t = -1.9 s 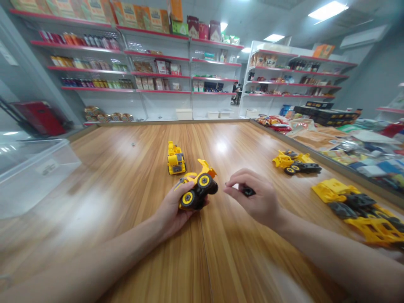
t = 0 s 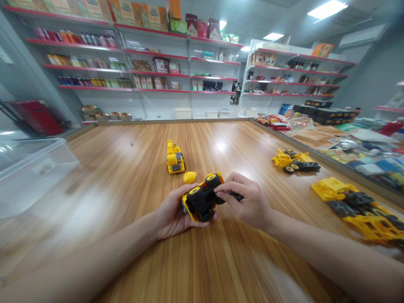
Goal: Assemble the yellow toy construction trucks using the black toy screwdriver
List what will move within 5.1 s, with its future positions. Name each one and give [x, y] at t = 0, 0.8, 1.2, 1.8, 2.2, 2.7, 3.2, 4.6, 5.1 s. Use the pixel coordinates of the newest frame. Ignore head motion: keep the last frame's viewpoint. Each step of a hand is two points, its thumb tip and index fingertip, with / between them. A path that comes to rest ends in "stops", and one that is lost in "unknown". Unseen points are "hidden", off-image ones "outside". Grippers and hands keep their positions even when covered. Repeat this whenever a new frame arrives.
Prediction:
yellow toy mixer truck with gray cab roof: [202, 199] [201, 192] [202, 195] [202, 193] [203, 189] stops
black toy screwdriver: [235, 195] [234, 188] [232, 189] [230, 187] [232, 182] [230, 180] [224, 183] stops
left hand: [197, 186]/[214, 195] [194, 183]/[209, 185] [197, 184]/[212, 188] [197, 184]/[209, 184] [200, 189]/[199, 185] [200, 187]/[200, 183] [199, 184]/[199, 182] stops
right hand: [222, 194]/[216, 192] [228, 184]/[219, 181] [223, 190]/[222, 182] [228, 193]/[223, 181] [228, 182]/[226, 177] [228, 181]/[224, 180] [225, 184]/[222, 185] [225, 186]/[224, 188] [227, 189]/[220, 186]

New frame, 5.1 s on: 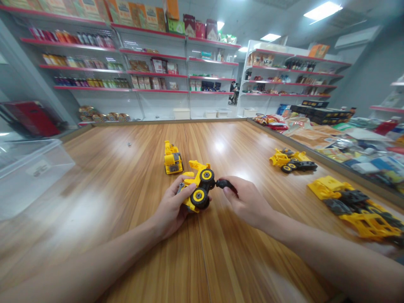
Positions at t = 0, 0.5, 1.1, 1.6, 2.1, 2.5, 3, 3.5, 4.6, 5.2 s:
yellow toy mixer truck with gray cab roof: [198, 187] [200, 187] [200, 187] [198, 186] [198, 186] [201, 189] [191, 184] [188, 184] [199, 193] [199, 192]
black toy screwdriver: [223, 183] [223, 179] [223, 183] [223, 188] [220, 186] [215, 212] [171, 249] [205, 240] [221, 182] [223, 185]
left hand: [198, 186]/[197, 180] [198, 185]/[199, 179] [197, 185]/[198, 180] [197, 185]/[197, 181] [196, 185]/[196, 179] [199, 189]/[198, 183] [186, 178]/[196, 176] [182, 179]/[196, 179] [194, 184]/[210, 189] [194, 183]/[209, 188]
right hand: [225, 188]/[218, 186] [228, 183]/[220, 174] [225, 183]/[222, 184] [221, 190]/[223, 200] [221, 184]/[219, 187] [223, 191]/[218, 195] [199, 274]/[182, 255] [206, 248]/[202, 236] [224, 188]/[221, 178] [224, 190]/[220, 181]

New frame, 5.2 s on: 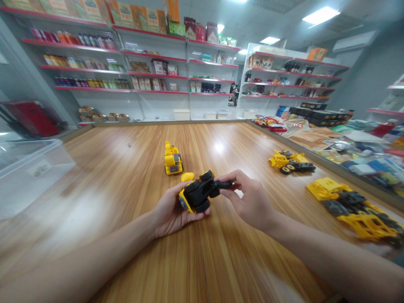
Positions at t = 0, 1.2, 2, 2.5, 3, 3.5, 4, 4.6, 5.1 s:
yellow toy mixer truck with gray cab roof: [198, 193] [201, 189] [201, 193] [201, 193] [202, 192] [202, 199] [196, 200] [216, 217] [215, 217]
black toy screwdriver: [222, 185] [227, 182] [227, 186] [226, 186] [229, 186] [233, 180] [234, 188] stops
yellow toy mixer drum: [187, 177] [187, 177] [187, 177] [187, 177] [187, 177] [187, 177] [187, 177] [188, 177] [189, 188]
left hand: [194, 184]/[209, 189] [198, 190]/[197, 184] [202, 199]/[196, 190] [203, 200]/[197, 190] [202, 199]/[197, 188] [203, 202]/[199, 183] [178, 176]/[186, 176] [192, 192]/[196, 177] [194, 193]/[194, 186]
right hand: [224, 190]/[220, 181] [224, 185]/[224, 185] [224, 184]/[231, 197] [224, 182]/[232, 199] [225, 185]/[226, 195] [227, 178]/[230, 186] [220, 190]/[220, 183] [222, 187]/[216, 183] [220, 190]/[216, 184]

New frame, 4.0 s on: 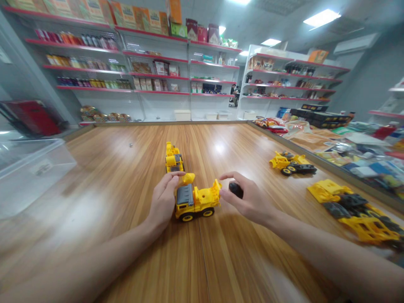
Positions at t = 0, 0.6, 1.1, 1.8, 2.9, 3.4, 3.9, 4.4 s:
yellow toy mixer truck with gray cab roof: [197, 201] [217, 218] [216, 218] [217, 218] [221, 223] [222, 227] stops
yellow toy mixer drum: [189, 178] [189, 177] [191, 188] [201, 193] [217, 189] [221, 189] [219, 199] [220, 198]
left hand: [179, 177]/[187, 177] [193, 193]/[197, 178] [195, 194]/[195, 187] [201, 204]/[197, 192] [205, 210]/[208, 188] [207, 221]/[223, 213] [209, 220]/[213, 220] [209, 221]/[208, 219]
right hand: [222, 191]/[221, 184] [223, 188]/[217, 184] [222, 191]/[217, 184] [219, 195]/[218, 190] [218, 201]/[225, 178] [219, 199]/[222, 190] [216, 203]/[228, 208] [216, 203]/[230, 208]

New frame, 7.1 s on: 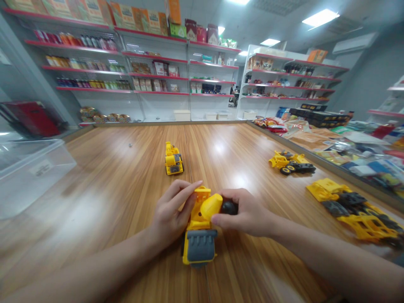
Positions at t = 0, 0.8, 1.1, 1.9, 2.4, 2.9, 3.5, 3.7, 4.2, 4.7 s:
yellow toy mixer truck with gray cab roof: [201, 229] [201, 237] [202, 237] [208, 228] [212, 223] [214, 225] [215, 224] [215, 223] [214, 221] [212, 220]
black toy screwdriver: [229, 207] [228, 203] [227, 201] [229, 201] [230, 200] [230, 200] [228, 200] [230, 198] stops
yellow toy mixer drum: [211, 206] [211, 214] [204, 214] [206, 203] [206, 199] stops
left hand: [194, 197]/[203, 183] [197, 202]/[207, 186] [198, 202]/[209, 186] [198, 202]/[208, 187] [204, 206]/[207, 184] stops
right hand: [213, 221]/[213, 213] [212, 206]/[227, 225] [211, 204]/[222, 221] [210, 210]/[215, 212] [212, 205]/[211, 203] [210, 210]/[211, 206] [210, 207]/[210, 203] [213, 203]/[213, 205] [214, 199]/[215, 198] [213, 196]/[216, 204]

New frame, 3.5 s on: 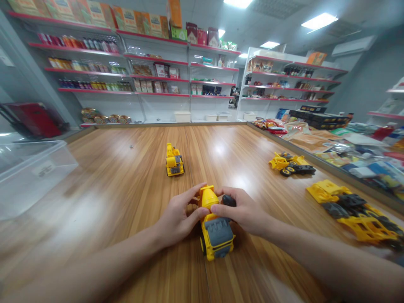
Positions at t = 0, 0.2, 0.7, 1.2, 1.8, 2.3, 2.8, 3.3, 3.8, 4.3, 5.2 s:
yellow toy mixer truck with gray cab roof: [216, 226] [216, 224] [214, 222] [213, 222] [212, 221] [209, 209] [203, 187] [206, 185] [194, 161] [191, 157] [191, 157]
black toy screwdriver: [229, 201] [230, 200] [231, 197] [230, 197] [231, 194] [232, 196] [227, 201] [228, 199] [211, 170] [202, 166] [204, 166]
yellow toy mixer drum: [210, 200] [210, 200] [209, 199] [207, 198] [207, 199] [204, 193] [201, 175] [206, 172] [194, 152] [192, 147] [193, 148]
left hand: [206, 209]/[207, 185] [206, 210]/[207, 185] [204, 209]/[207, 184] [205, 209]/[208, 184] [204, 213]/[205, 181] [211, 230]/[206, 179] [204, 204]/[197, 173] [196, 193]/[194, 174] [169, 171]/[159, 160] [173, 169]/[171, 159] [171, 170]/[170, 162]
right hand: [211, 209]/[211, 204] [214, 204]/[214, 206] [215, 200]/[216, 200] [214, 198]/[217, 205] [217, 198]/[223, 201] [221, 203]/[218, 200] [214, 208]/[212, 193] [214, 206]/[215, 194] [202, 175]/[203, 167] [194, 168]/[199, 163] [198, 170]/[199, 163]

